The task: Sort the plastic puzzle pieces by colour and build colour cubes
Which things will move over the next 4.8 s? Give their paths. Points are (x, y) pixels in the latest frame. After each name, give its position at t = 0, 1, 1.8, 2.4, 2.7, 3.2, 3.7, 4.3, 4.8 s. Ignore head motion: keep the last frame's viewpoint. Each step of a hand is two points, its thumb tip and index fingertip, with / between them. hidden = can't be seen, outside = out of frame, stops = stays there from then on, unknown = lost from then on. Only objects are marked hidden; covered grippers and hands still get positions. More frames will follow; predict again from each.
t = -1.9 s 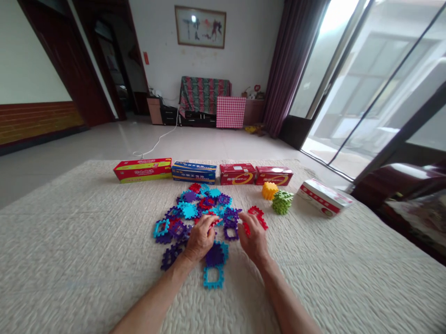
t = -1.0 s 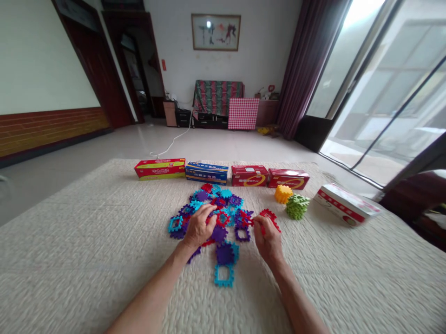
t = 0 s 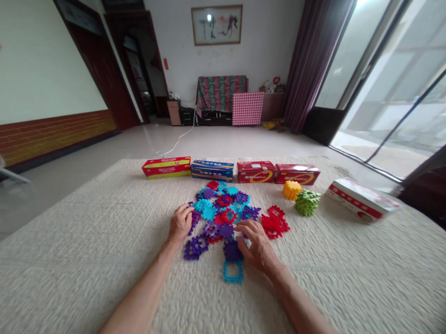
red toothed puzzle piece: (226, 217) (226, 217) (236, 227) (270, 226) hidden hidden hidden hidden hidden
left hand: (189, 212)/(195, 209) (208, 214)/(209, 208) (238, 219)/(239, 216) (224, 213)/(227, 209) (231, 213)/(230, 203) (223, 211)/(230, 205) (227, 205)/(229, 202) (225, 204)/(227, 198) (223, 192)/(223, 187)
right hand: (239, 236)/(234, 232) (238, 241)/(233, 232) (243, 229)/(241, 226) (279, 218)/(275, 210) (261, 222)/(255, 217) (262, 221)/(257, 217) (250, 230)/(246, 222) (251, 228)/(246, 219) (274, 216)/(270, 209)

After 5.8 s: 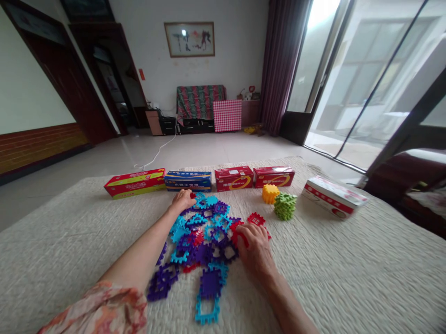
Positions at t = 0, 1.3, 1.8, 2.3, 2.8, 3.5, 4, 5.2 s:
red toothed puzzle piece: (192, 196) (194, 198) (193, 196) (241, 211) hidden hidden hidden hidden
bunch of red puzzle pieces: (247, 227) (247, 227) (247, 227) (249, 238) (246, 232) stops
left hand: (194, 199)/(193, 194) (194, 201)/(195, 191) (192, 200)/(194, 191) (238, 218)/(245, 206) (228, 225)/(235, 221) (199, 225)/(205, 219) (194, 236)/(198, 229) (198, 242)/(198, 229)
right hand: (238, 234)/(234, 233) (240, 234)/(235, 233) (244, 234)/(236, 231) (262, 226)/(257, 215) (237, 238)/(233, 230) stops

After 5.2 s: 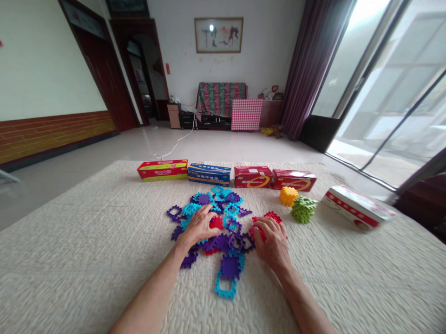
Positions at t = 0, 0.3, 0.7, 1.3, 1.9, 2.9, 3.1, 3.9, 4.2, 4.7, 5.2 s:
solid purple square piece: (224, 243) (224, 243) (224, 243) (224, 243) (224, 243) (224, 243) (224, 243) (222, 243) (221, 238) (218, 224) (216, 217)
solid red square piece: (216, 223) (224, 216) (233, 224) (255, 222) (261, 228) hidden hidden hidden hidden hidden hidden
left hand: (217, 229)/(218, 218) (225, 222)/(226, 207) (233, 231)/(237, 214) (237, 229)/(243, 215) (224, 221)/(231, 217) (219, 226)/(226, 221) (215, 235)/(223, 227) (217, 254)/(226, 236) (215, 245)/(225, 232) (213, 231)/(220, 217) (210, 223)/(219, 210)
right hand: (256, 228)/(253, 225) (254, 228)/(253, 223) (249, 230)/(246, 224) (263, 223)/(261, 217) (264, 228)/(262, 219) (257, 239)/(253, 224) (259, 237)/(255, 224) (261, 233)/(259, 223) stops

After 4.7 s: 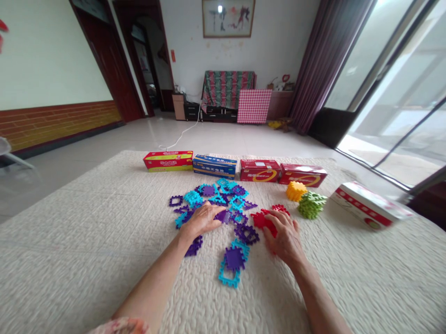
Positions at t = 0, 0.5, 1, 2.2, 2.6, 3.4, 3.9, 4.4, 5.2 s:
solid purple square piece: (223, 216) (221, 209) (215, 203) hidden hidden hidden hidden hidden hidden
red square frame piece: (216, 242) (216, 242) (216, 242) (221, 219) (222, 216) (222, 216) (223, 216) (223, 216) (248, 217)
bunch of red puzzle pieces: (268, 220) (268, 220) (268, 220) (268, 220) (268, 220) (268, 220) (268, 220) (268, 220) (277, 229)
left hand: (218, 222)/(225, 209) (215, 214)/(224, 203) (211, 209)/(216, 199) (218, 221)/(222, 227) (217, 216)/(222, 221) (218, 215)/(225, 217) (216, 215)/(225, 216) (218, 214)/(226, 214) (245, 212)/(253, 208)
right hand: (266, 226)/(264, 217) (266, 226)/(263, 218) (265, 226)/(263, 217) (265, 227)/(262, 218) (263, 229)/(260, 220) (262, 229)/(260, 221) (261, 232)/(256, 218) (260, 228)/(255, 221) (300, 221)/(293, 212)

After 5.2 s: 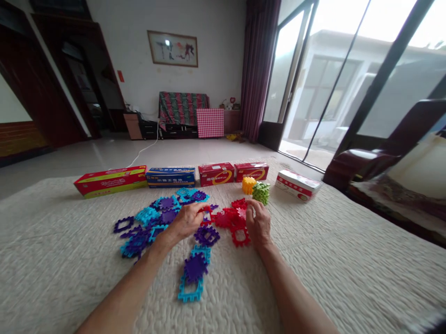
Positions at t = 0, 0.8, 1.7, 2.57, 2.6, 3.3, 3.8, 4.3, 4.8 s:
bunch of red puzzle pieces: (233, 221) (234, 221) (237, 219) (234, 220) (234, 220) (238, 219) (236, 219) (241, 216) (241, 216)
left hand: (203, 212)/(211, 207) (222, 227)/(226, 213) (227, 225)/(231, 205) (212, 224)/(220, 211) (214, 224)/(220, 211) (230, 227)/(234, 213) (221, 217)/(224, 204) (194, 240)/(197, 228) (191, 239)/(194, 227)
right hand: (251, 207)/(245, 202) (248, 206)/(243, 204) (235, 210)/(236, 204) (234, 210)/(236, 202) (236, 209)/(238, 202) (245, 203)/(245, 200) (233, 211)/(236, 202) (207, 236)/(202, 220) (193, 303)/(194, 238)

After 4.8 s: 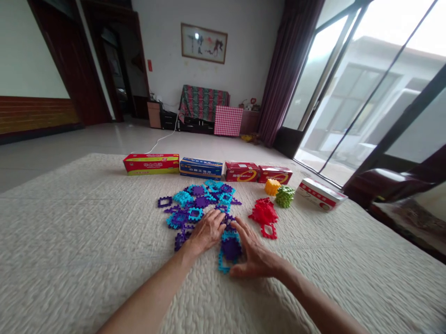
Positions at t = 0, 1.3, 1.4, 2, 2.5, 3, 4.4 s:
light blue square frame piece: (226, 263) (229, 236) (228, 235) (230, 232) hidden hidden hidden
solid purple square piece: (231, 249) (231, 228) (231, 227) (231, 224) (231, 222) (230, 208) hidden
heap of blue and purple puzzle pieces: (199, 201) (199, 202) (202, 202) (207, 202) (208, 202) stops
left hand: (225, 224)/(226, 215) (177, 199)/(171, 193) (182, 200)/(178, 194) (192, 202)/(191, 198) (195, 202)/(194, 197) (208, 197)/(208, 191) (175, 189)/(177, 186)
right hand: (232, 273)/(231, 223) (227, 239)/(229, 213) (227, 238)/(229, 213) (232, 235)/(228, 213) (231, 230)/(229, 213) (228, 212)/(227, 202) (180, 258)/(174, 220)

